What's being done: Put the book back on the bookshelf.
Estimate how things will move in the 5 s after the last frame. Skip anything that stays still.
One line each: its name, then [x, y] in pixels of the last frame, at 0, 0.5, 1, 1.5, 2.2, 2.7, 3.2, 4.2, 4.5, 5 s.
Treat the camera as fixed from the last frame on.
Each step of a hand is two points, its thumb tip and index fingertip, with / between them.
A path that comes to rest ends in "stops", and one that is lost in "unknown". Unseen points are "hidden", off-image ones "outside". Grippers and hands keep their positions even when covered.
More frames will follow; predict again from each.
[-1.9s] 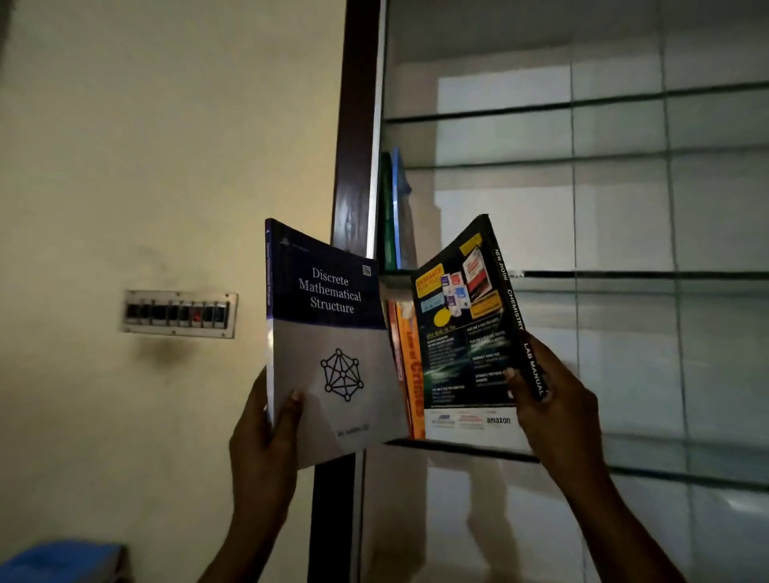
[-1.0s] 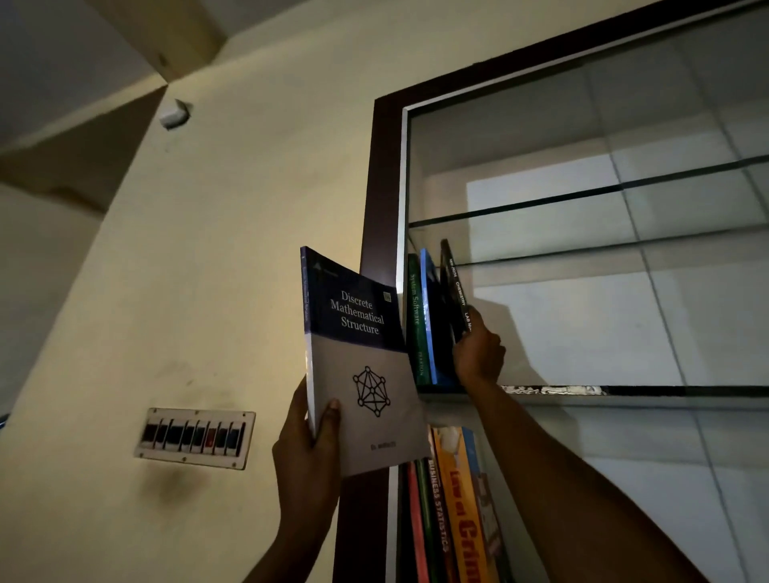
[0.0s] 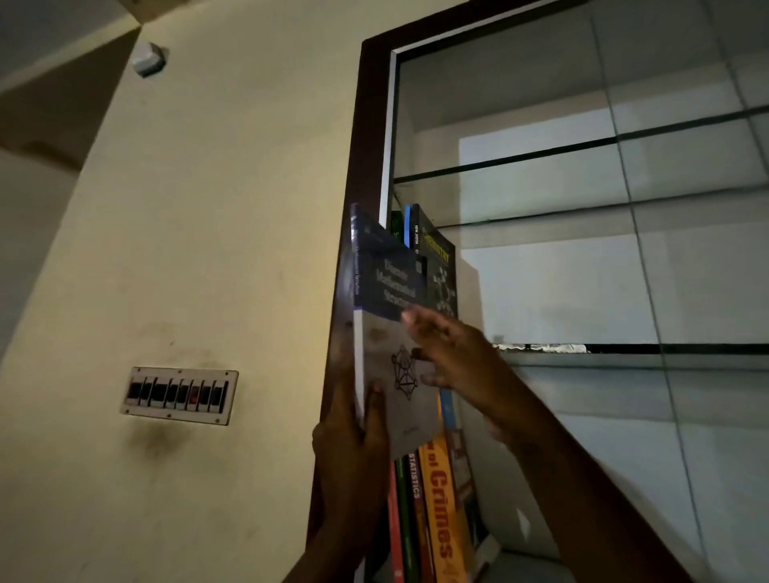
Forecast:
navy and white Discrete Mathematical Structure book: [394, 331] [540, 249] [474, 260] [443, 275] [427, 274] [434, 297] [434, 297] hidden hidden hidden
left hand: [387, 382]/[366, 347] [613, 361]/[564, 277] [471, 291]/[453, 257] [405, 312]/[391, 276] [404, 313]/[399, 279] [365, 444]/[372, 410] outside outside outside outside
right hand: [402, 316]/[399, 300] [556, 229]/[551, 233] [476, 234]/[480, 232] [429, 301]/[447, 303] [416, 306]/[422, 281] [423, 417]/[414, 402] outside outside outside outside

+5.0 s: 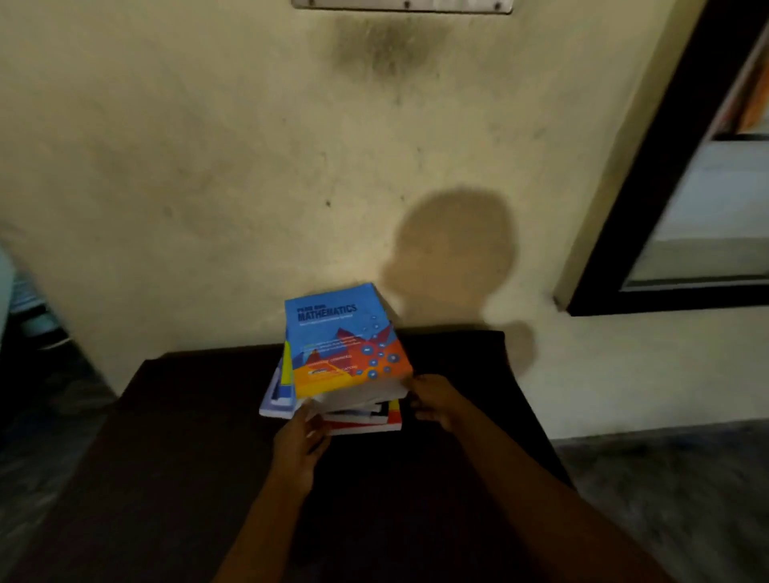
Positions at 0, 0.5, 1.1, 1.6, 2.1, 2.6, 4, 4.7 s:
thick blue and orange Plus One Mathematics book: [344, 344] [329, 356] [390, 404] [399, 395] [400, 384] [538, 469] hidden hidden
blue and yellow Mathematics II book: [285, 370] [285, 370] [285, 370] [325, 347] [327, 342] [429, 454] hidden hidden
left hand: [310, 405]/[317, 405] [322, 384]/[320, 386] [358, 394]/[353, 380] [308, 369]/[282, 376] [307, 363]/[298, 352] [382, 471]/[372, 454] outside outside
right hand: [400, 378]/[402, 384] [388, 362]/[388, 375] [361, 364]/[394, 353] [380, 373]/[418, 354] [414, 369]/[439, 355] [527, 468]/[535, 410] outside outside

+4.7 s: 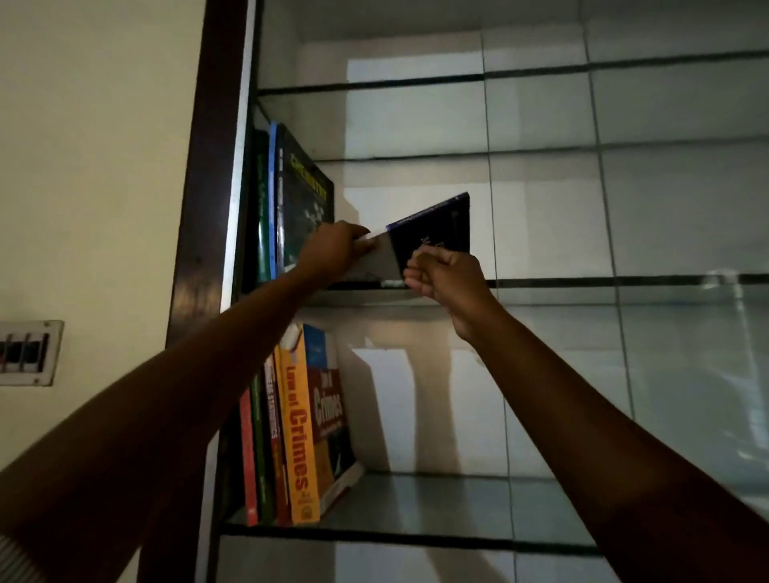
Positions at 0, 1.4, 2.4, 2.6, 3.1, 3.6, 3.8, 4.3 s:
navy and white Discrete Mathematical Structure book: [411, 240] [389, 290] stops
left hand: [371, 231]/[364, 235] [39, 512]/[56, 490] unknown
right hand: [413, 253]/[411, 248] [147, 481]/[138, 463] outside outside outside outside outside outside

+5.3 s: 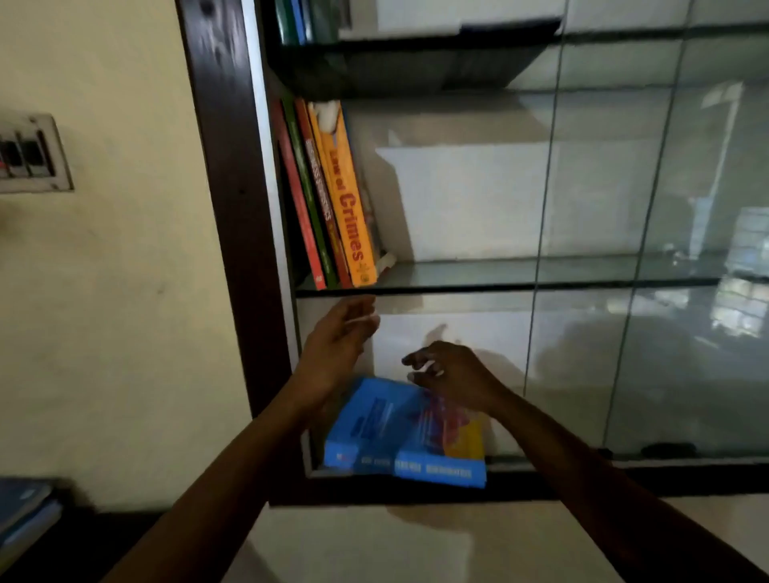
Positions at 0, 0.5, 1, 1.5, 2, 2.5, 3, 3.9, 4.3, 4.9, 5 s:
navy and white Discrete Mathematical Structure book: [445, 42] [445, 42] outside outside outside stops
thick blue and orange Plus One Mathematics book: [406, 433] [406, 433] [406, 433] [406, 433] [406, 433] [406, 433] [410, 425] [516, 148] outside outside outside
left hand: [375, 314]/[379, 294] [451, 28]/outside outside outside outside [373, 341]/[371, 323] [354, 462]/[354, 433] [526, 108]/[461, 16] outside outside outside
right hand: [411, 375]/[406, 356] [491, 32]/[487, 37] outside outside outside [393, 347]/[384, 322] [432, 455]/[404, 418] [561, 169]/[609, 90] outside outside outside

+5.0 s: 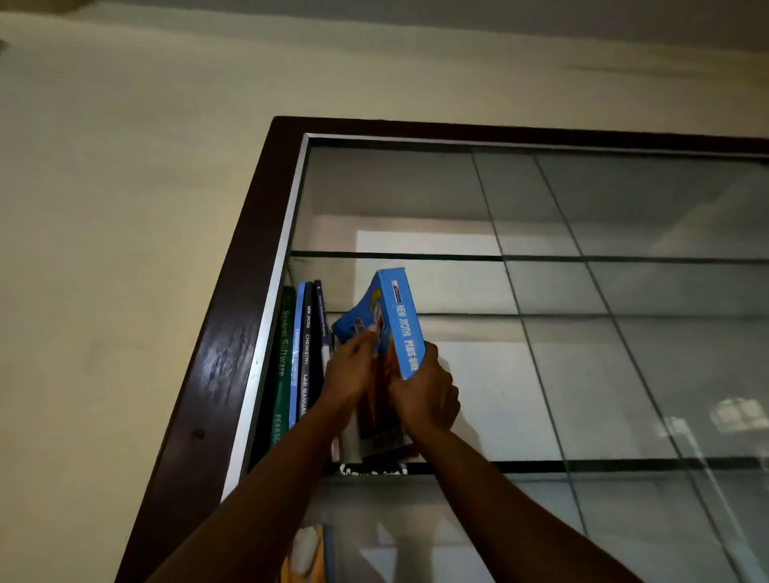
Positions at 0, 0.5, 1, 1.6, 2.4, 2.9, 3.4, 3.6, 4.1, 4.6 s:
thick blue and orange Plus One Mathematics book: [384, 361] [359, 365] [356, 368] [345, 370] [350, 401] hidden hidden hidden hidden hidden
left hand: [382, 330]/[395, 338] [343, 385]/[324, 358] [359, 444]/[326, 361] [344, 453]/[320, 373] outside unknown
right hand: [390, 359]/[422, 342] [342, 367]/[377, 353] [349, 390]/[358, 375] [337, 398]/[350, 381] outside unknown

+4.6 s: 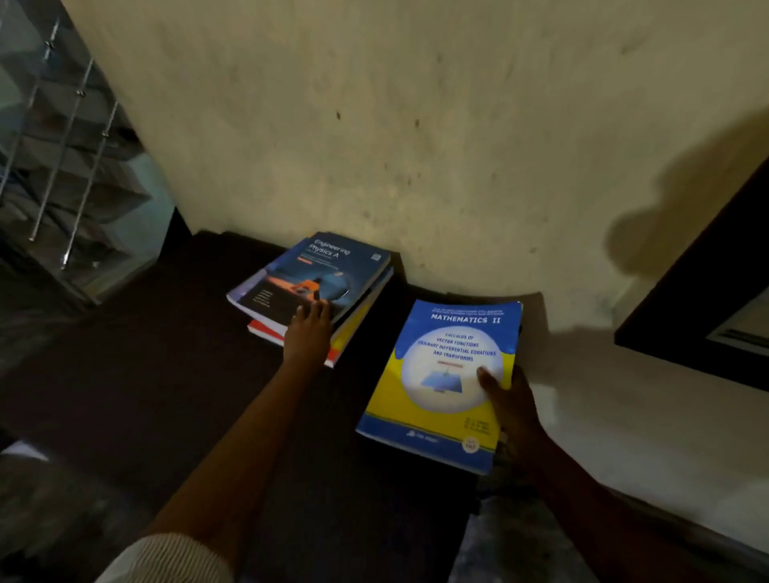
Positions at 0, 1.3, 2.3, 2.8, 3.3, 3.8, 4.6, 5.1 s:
blue and yellow Mathematics II book: [445, 382] [451, 389] outside outside outside outside hidden hidden
dark Engineering Physics A book: [312, 280] [355, 424] outside outside outside outside hidden hidden
left hand: [324, 329]/[319, 302] [331, 448]/[305, 433] outside outside outside outside unknown
right hand: [479, 370]/[492, 357] [469, 411]/[483, 413] outside outside outside outside unknown

